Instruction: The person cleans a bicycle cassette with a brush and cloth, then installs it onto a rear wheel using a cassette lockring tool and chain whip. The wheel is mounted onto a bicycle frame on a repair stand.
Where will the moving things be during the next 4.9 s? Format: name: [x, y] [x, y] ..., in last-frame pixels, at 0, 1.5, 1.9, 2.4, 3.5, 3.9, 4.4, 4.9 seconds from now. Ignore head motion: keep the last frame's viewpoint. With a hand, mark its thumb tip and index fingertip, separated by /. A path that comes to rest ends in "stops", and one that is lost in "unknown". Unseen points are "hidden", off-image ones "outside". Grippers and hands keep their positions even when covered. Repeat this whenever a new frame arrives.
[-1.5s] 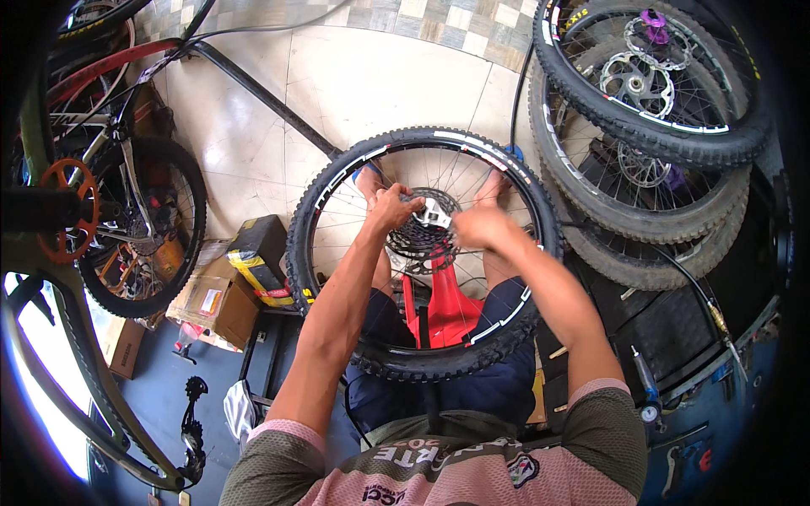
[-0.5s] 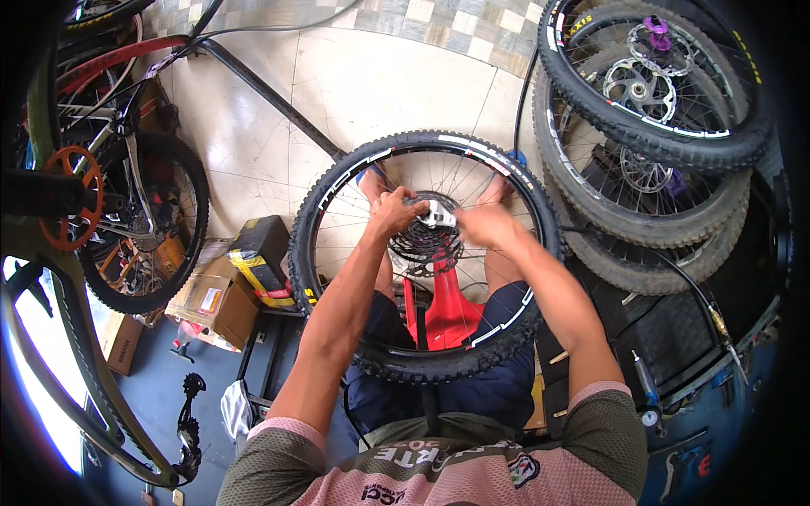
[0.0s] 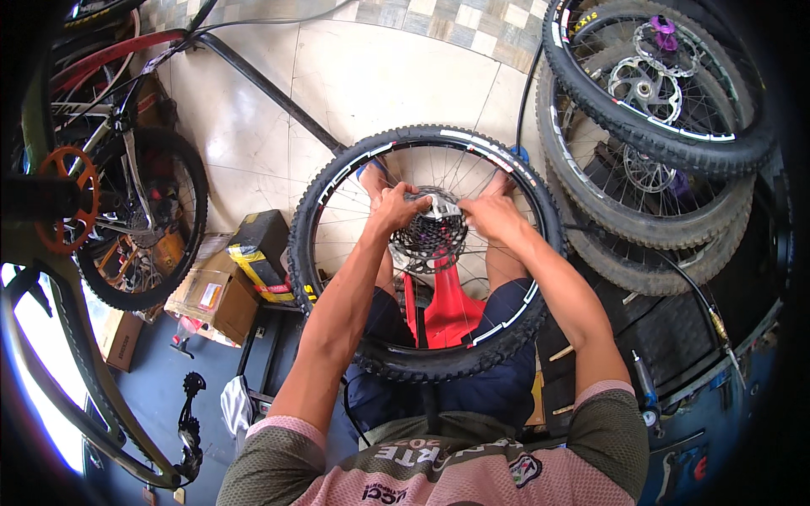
Maxxis rear wheel with cassette: [425, 250] [415, 248] [412, 248] [411, 249] [405, 248] stops
large adjustable wrench: [466, 215] [467, 211] [405, 259] [460, 215] [445, 228] [404, 252] [453, 219] [406, 252]
left hand: [430, 202]/[410, 194] [426, 211]/[423, 200] [417, 208]/[419, 198] [414, 202]/[399, 188] [408, 205]/[388, 197] [405, 205]/[384, 198] [413, 206]/[393, 195] [409, 204]/[391, 192]
right hand: [469, 218]/[462, 211] [477, 212]/[476, 222] [399, 262]/[396, 272] [467, 219]/[470, 233] [453, 234]/[456, 248] [394, 263]/[393, 270] [461, 223]/[457, 229] [404, 259]/[398, 264]

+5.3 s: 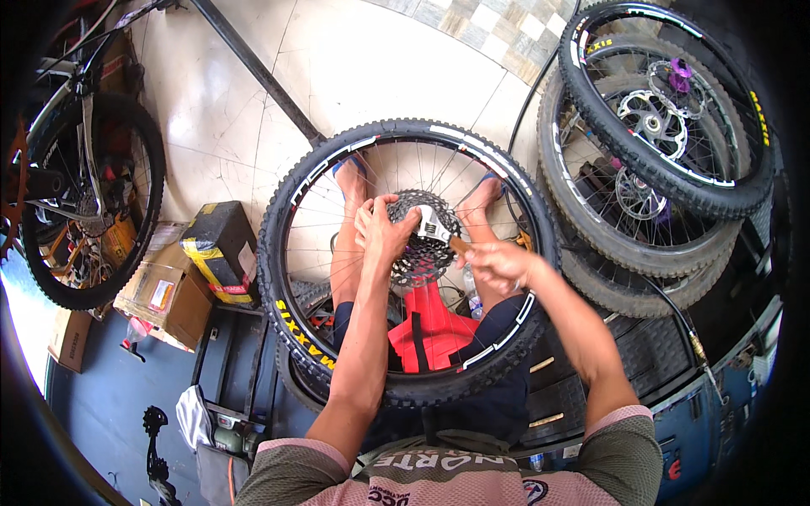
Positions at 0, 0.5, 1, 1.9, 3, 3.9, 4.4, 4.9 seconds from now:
large adjustable wrench: [461, 247] [467, 256] [439, 263] [423, 266] [449, 257] [421, 270] [462, 237] [413, 269]
left hand: [418, 215]/[392, 199] [426, 216]/[401, 201] [417, 214]/[390, 199] [415, 212]/[396, 199] [411, 210]/[403, 208] stops
right hand: [465, 256]/[458, 267] [468, 262]/[463, 274] [436, 275]/[429, 280] [414, 275]/[412, 286] [448, 259]/[447, 280] [418, 272]/[408, 287] [467, 236]/[472, 256] [409, 272]/[399, 287]

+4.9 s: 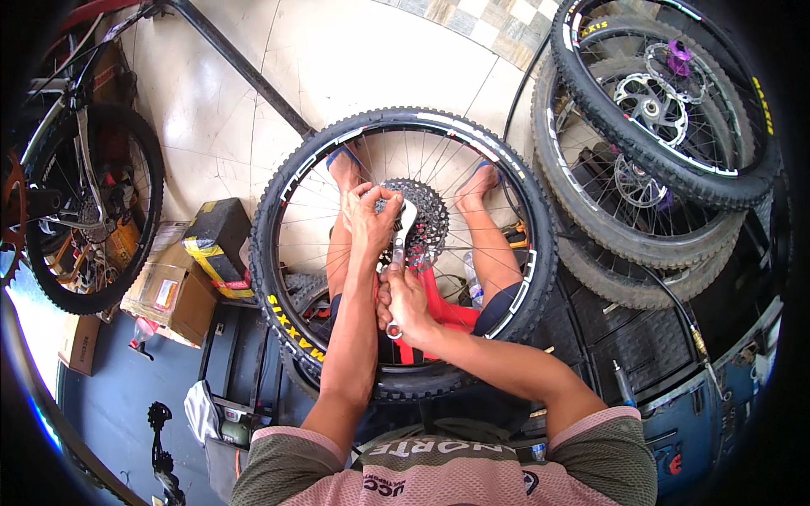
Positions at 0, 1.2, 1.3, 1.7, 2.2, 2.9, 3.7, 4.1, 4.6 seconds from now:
large adjustable wrench: [397, 261] [387, 259] [386, 260] [447, 213] [442, 233] [411, 256] [445, 235] [390, 261] [450, 219]
right hand: [393, 264]/[384, 278] [388, 263]/[379, 273] [384, 262]/[372, 272] [452, 215]/[456, 233] [445, 235]/[454, 255] [408, 259]/[403, 276] [447, 240]/[455, 259] [394, 260]/[380, 277] [454, 215]/[455, 236]

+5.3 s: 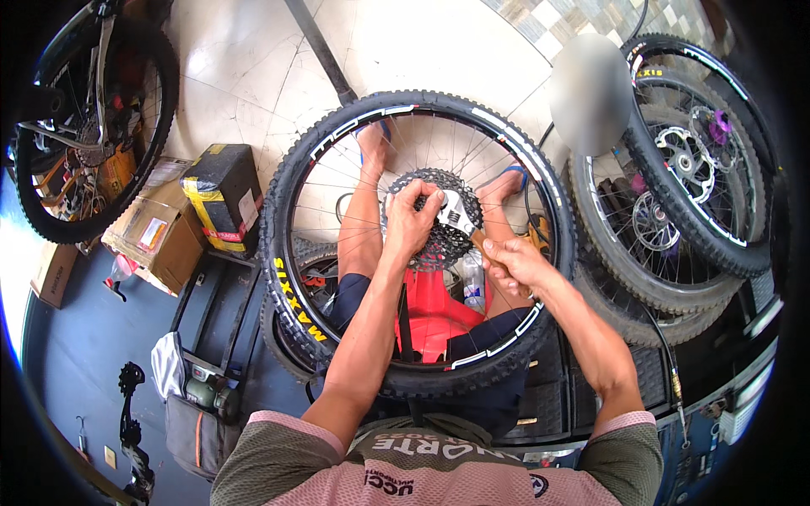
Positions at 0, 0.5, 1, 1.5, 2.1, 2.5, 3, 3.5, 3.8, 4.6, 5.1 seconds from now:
Maxxis rear wheel with cassette: [416, 240] [424, 238] [431, 237] [431, 235] [428, 233] [429, 233] [430, 231] [428, 232] [425, 233] stops
large adjustable wrench: [480, 239] [446, 285] [506, 268] [515, 228] [501, 229] [499, 230] [495, 227] [493, 226] [489, 231] [485, 235] [467, 248]
left hand: [440, 194]/[433, 197] [433, 198]/[427, 192] [446, 183]/[443, 181] [444, 185]/[438, 187] [446, 185]/[434, 190] [446, 186]/[434, 190] [446, 184]/[433, 180] [448, 186]/[418, 158] [447, 190]/[418, 163] [442, 193]/[387, 160] [442, 192]/[391, 164]
right hand: [482, 241]/[484, 267] [435, 286]/[437, 310] [509, 279]/[501, 274] [514, 224]/[511, 248] [475, 198]/[476, 217] [472, 204]/[473, 214] [458, 199]/[465, 209] [462, 201]/[462, 203] [467, 207]/[463, 214] [496, 239]/[494, 264] [474, 260]/[466, 283]

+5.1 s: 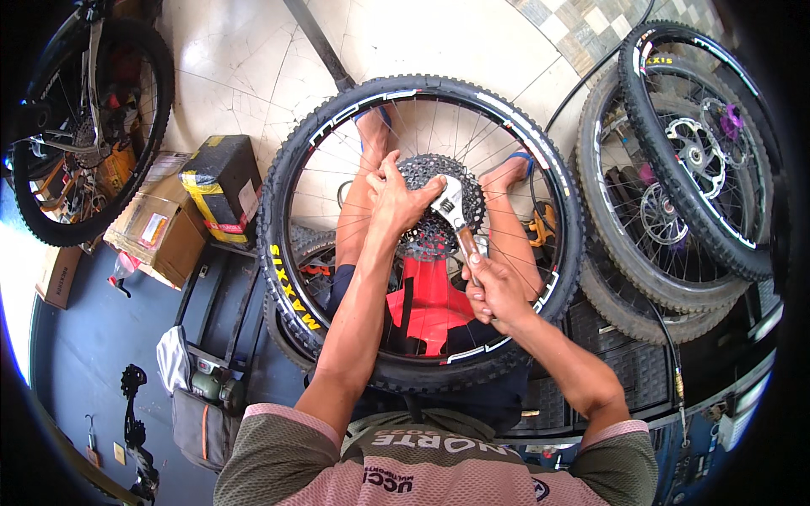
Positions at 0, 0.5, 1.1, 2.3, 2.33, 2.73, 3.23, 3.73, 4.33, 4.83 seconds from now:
Maxxis rear wheel with cassette: [421, 230] [424, 225] [430, 229] [418, 234] [417, 234] [422, 240] [463, 256] [480, 261] [467, 252] [545, 425]
large adjustable wrench: [468, 243] [444, 241] [480, 234] [494, 243] [493, 243] [489, 238] [507, 234] [495, 226] [524, 226] [586, 371]
left hand: [443, 184]/[390, 154] [448, 175]/[393, 148] [455, 177]/[405, 144] [455, 194]/[429, 176] [454, 194]/[429, 176] [454, 189]/[428, 168] [482, 197]/[471, 189] [481, 208]/[480, 192] [479, 195]/[481, 181] [575, 399]/[603, 389]
right hand: [475, 256]/[466, 279] [448, 251]/[428, 269] [488, 243]/[476, 267] [507, 252]/[505, 274] [507, 253]/[504, 276] [504, 249]/[496, 270] [485, 208]/[492, 229] [490, 220]/[494, 234] [532, 233]/[528, 226] [603, 395]/[582, 385]

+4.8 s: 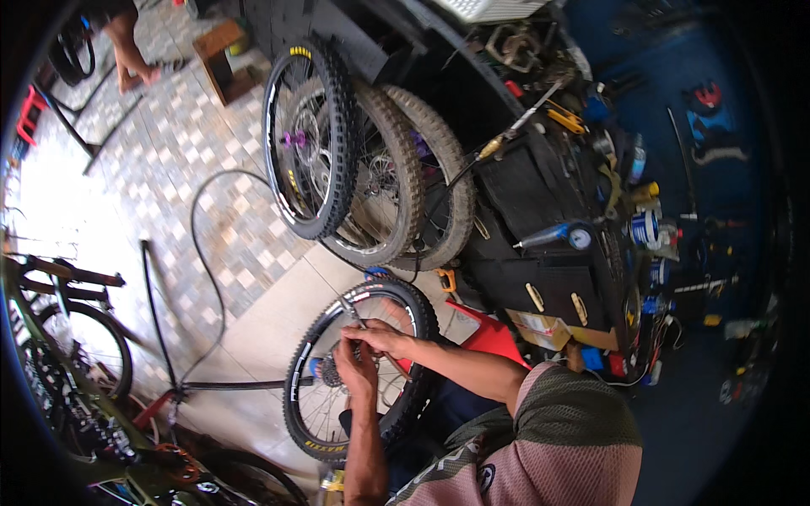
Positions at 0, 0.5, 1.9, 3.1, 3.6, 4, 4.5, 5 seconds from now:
Maxxis rear wheel with cassette: [359, 369] [397, 425] [353, 383] [398, 354] [456, 404] [628, 367] stops
large adjustable wrench: [362, 328] [583, 320] [620, 195] stops
black thru axle: hidden hidden [632, 126] [587, 149] [637, 248] [594, 387] [681, 266] [631, 240]
left hand: [363, 343]/[348, 329] [430, 456]/[410, 428] [310, 398]/[279, 445] [397, 369]/[325, 382] [461, 372]/[423, 365] [607, 393]/[560, 422] [678, 276]/[653, 313] [635, 305]/[611, 331]
right hand: [345, 333]/[347, 341] [572, 329]/[566, 317] [678, 185]/[679, 177] [585, 154]/[587, 162] [636, 264]/[620, 251] [610, 379]/[606, 356] [689, 256]/[696, 249] [657, 206]/[664, 192]

